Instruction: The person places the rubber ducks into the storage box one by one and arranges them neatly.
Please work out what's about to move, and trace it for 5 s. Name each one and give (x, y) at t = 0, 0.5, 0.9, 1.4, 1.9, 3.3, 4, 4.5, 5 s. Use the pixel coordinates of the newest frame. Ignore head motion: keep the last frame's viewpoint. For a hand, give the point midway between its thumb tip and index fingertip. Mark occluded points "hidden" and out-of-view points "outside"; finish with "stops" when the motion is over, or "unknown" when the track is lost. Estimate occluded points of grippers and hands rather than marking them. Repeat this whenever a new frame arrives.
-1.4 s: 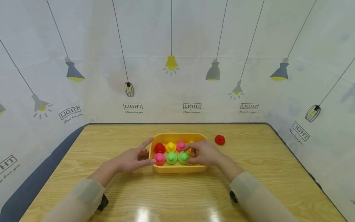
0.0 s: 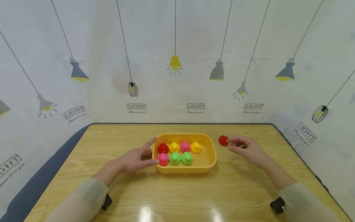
red rubber duck: (223, 141) (223, 141) (223, 141) (223, 140) (223, 141) (225, 138) (216, 144) (205, 151) (200, 158)
right hand: (225, 143) (233, 143) (227, 137) (222, 139) (221, 139) (225, 137) (215, 143) (206, 150) (200, 155)

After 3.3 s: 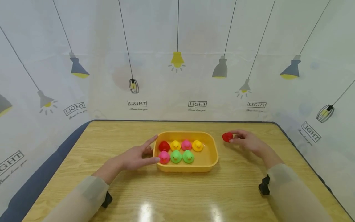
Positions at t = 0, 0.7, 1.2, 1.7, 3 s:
red rubber duck: (227, 137) (218, 143) (206, 150) (202, 156) (200, 158)
right hand: (227, 136) (217, 142) (207, 149) (202, 153) (201, 155)

